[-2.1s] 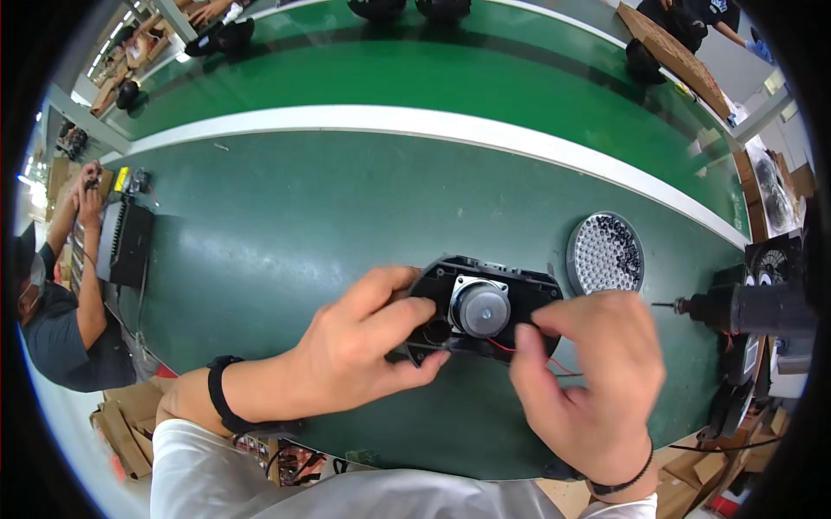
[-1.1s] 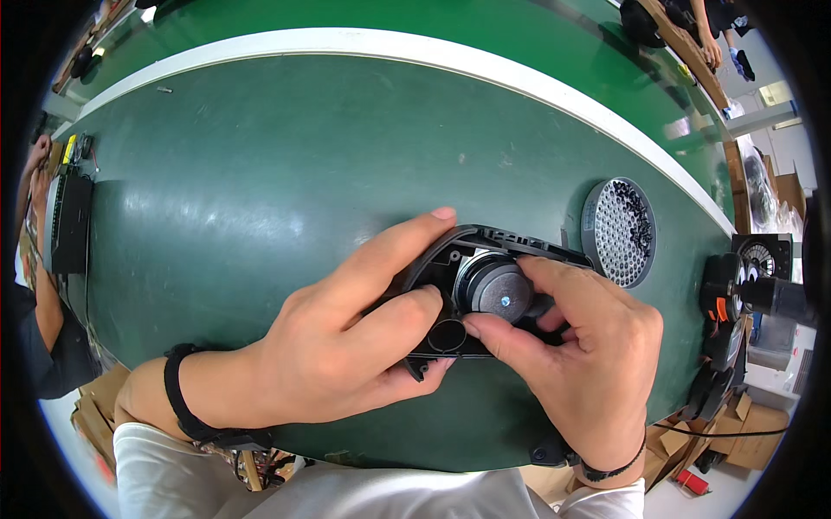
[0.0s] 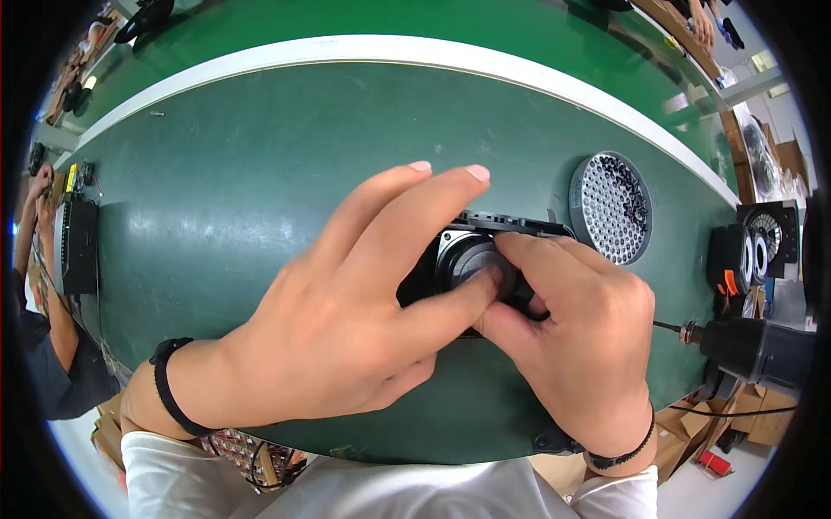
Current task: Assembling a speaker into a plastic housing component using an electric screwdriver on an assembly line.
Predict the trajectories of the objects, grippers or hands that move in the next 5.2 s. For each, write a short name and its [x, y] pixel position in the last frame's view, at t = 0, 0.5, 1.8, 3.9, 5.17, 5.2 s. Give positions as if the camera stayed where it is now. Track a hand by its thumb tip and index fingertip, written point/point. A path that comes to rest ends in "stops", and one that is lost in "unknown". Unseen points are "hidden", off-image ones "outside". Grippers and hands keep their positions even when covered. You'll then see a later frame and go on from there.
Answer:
black plastic housing: [474, 275] [475, 276] [456, 275] [461, 269] [465, 258] [464, 257]
round metal speaker with wires: [476, 263] [482, 276] [453, 274] [476, 263] [464, 252] [462, 249]
black electric screwdriver: [756, 350] [756, 350] [754, 228] [649, 288] [511, 278] [526, 282]
left hand: [422, 341]/[471, 281] [434, 336]/[479, 278] [408, 337]/[442, 274] [463, 333]/[457, 267] [455, 303]/[468, 251] [462, 299]/[474, 245]
right hand: [499, 301]/[512, 248] [589, 325]/[569, 295] [784, 230]/[784, 168] unknown

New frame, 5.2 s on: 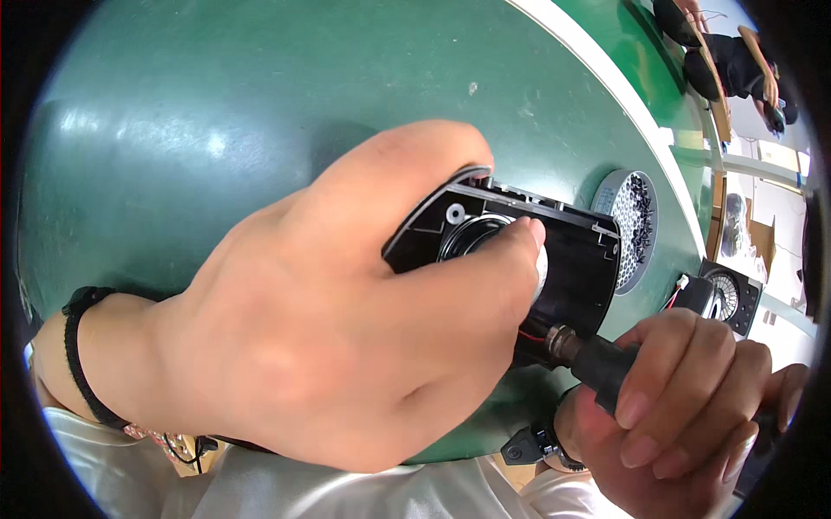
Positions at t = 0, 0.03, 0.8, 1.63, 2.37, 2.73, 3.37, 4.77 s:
black plastic housing: [500, 266] [501, 266] [498, 263] [448, 273] [447, 269] [448, 273] [528, 287] [549, 294]
round metal speaker with wires: [500, 257] [501, 254] [505, 261] [440, 273] [439, 271] [437, 272] [503, 277] [535, 279]
black electric screwdriver: [675, 402] [675, 403] [698, 399] [744, 329] [740, 319] [744, 320] [742, 385] [715, 318]
left hand: [466, 321]/[512, 261] [479, 320]/[526, 257] [429, 351]/[490, 270] [364, 345]/[445, 275] [364, 340]/[443, 275] [365, 350]/[453, 278] [414, 359]/[495, 275] [446, 326]/[484, 298]

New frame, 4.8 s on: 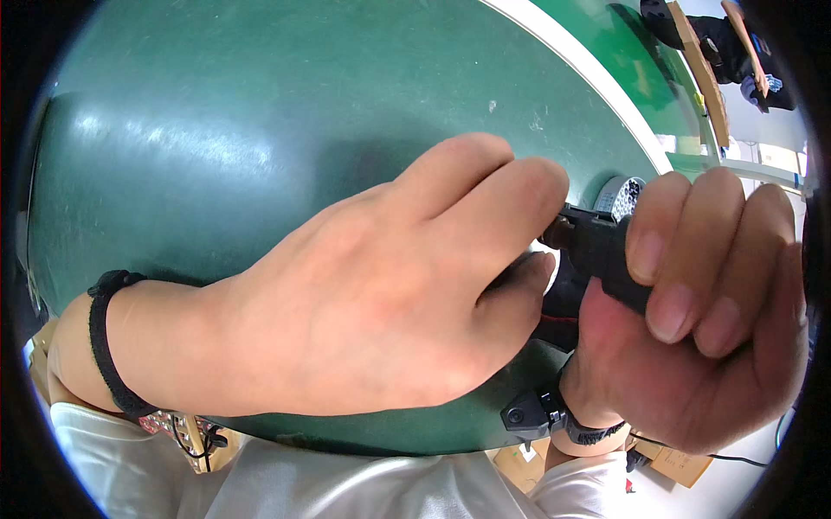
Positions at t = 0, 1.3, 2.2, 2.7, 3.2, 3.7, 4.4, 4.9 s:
black plastic housing: [552, 279] [516, 254] [516, 262] [510, 265] [490, 265] [475, 254] hidden hidden
round metal speaker with wires: [540, 266] [521, 233] [520, 263] [511, 269] [510, 270] [491, 255] hidden hidden
black electric screwdriver: [695, 285] hidden [790, 287] hidden [744, 384] [743, 416] [734, 394] [739, 397]
left hand: [462, 310]/[497, 281] [468, 282]/[505, 229] [465, 316]/[502, 281] [453, 316]/[507, 277] [444, 319]/[541, 222] [439, 319]/[499, 241] unknown

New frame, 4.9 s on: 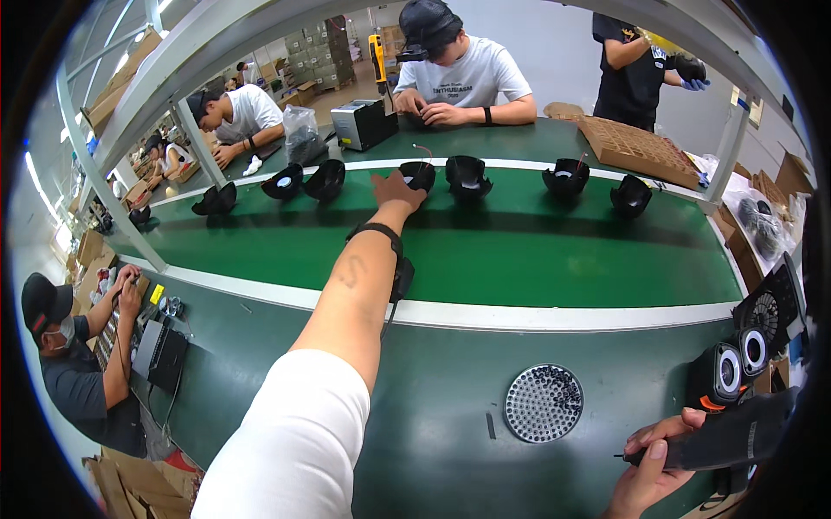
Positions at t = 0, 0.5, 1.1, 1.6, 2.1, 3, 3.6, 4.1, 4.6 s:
black plastic housing: [415, 178] [405, 191] [405, 191] [405, 191] hidden hidden hidden hidden hidden
black electric screwdriver: [714, 441] [724, 442] [732, 434] [705, 428] [658, 427] stops
black plastic housing: [565, 179] [565, 179] [568, 185] [540, 288] [459, 426] [490, 468] [478, 469] [473, 461] [462, 459]
round metal speaker with wires: [564, 174] [564, 174] [534, 195] [510, 213] [431, 416] [464, 453] [458, 454] [451, 446] [447, 447]
left hand: [422, 196]/[398, 181] [475, 172]/[466, 152] [555, 178]/[524, 165] [490, 224]/[471, 200] [403, 467]/[396, 422] [405, 500]/[400, 457] [408, 496]/[404, 454] [417, 486]/[445, 458] [411, 482]/[439, 453]
right hand: [651, 446]/[696, 406] [657, 443]/[694, 407] [680, 437]/[713, 399] [682, 434]/[731, 368] outside [448, 473]/[471, 439] [450, 471]/[470, 441] [465, 468]/[469, 440] [502, 461]/[483, 447]

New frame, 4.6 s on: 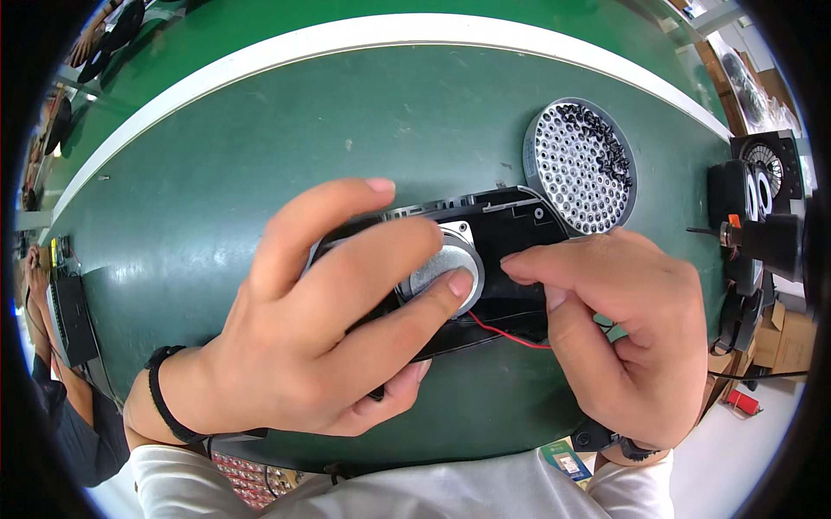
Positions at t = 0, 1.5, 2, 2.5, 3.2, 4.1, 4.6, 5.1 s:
black electric screwdriver: [771, 241] [752, 217] [769, 242] [737, 275] [646, 337] [572, 319] [802, 289] [785, 257]
black plastic housing: [448, 275] [449, 284] [450, 286] [461, 276] [476, 265] [469, 270] [446, 269] [420, 265]
round metal speaker with wires: [445, 272] [421, 280] [419, 282] [449, 267] [467, 259] [459, 256] [442, 258] [405, 278]
left hand: [402, 359]/[438, 292] [409, 354]/[416, 293] [412, 347]/[415, 293] [415, 300]/[435, 290] [443, 278]/[435, 282] [411, 305]/[450, 283] [392, 320]/[416, 284] [398, 402]/[406, 343]
right hand: [564, 291]/[525, 265] [770, 208]/[774, 147] unknown

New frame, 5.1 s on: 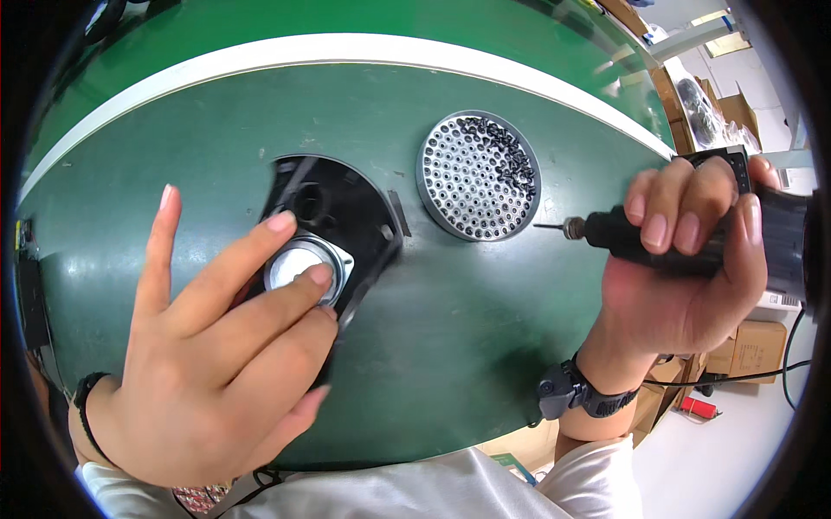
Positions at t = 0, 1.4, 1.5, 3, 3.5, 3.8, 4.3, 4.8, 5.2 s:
black electric screwdriver: [708, 240] [726, 276] hidden [541, 332] [528, 346] [531, 336] [508, 335] [502, 316] [550, 315]
round metal speaker with wires: [304, 271] [328, 272] [322, 266] [337, 262] [333, 261] [329, 259] [331, 264] [321, 260] [321, 260]
left hand: [300, 392]/[300, 330] [303, 326]/[318, 315] [300, 325]/[315, 313] [319, 310]/[320, 306] [314, 308]/[317, 305] [315, 313]/[319, 306] [318, 312]/[319, 309] [309, 310]/[310, 308] [311, 310]/[313, 305]
right hand: [755, 224]/[749, 146] [782, 286]/[756, 307] unknown

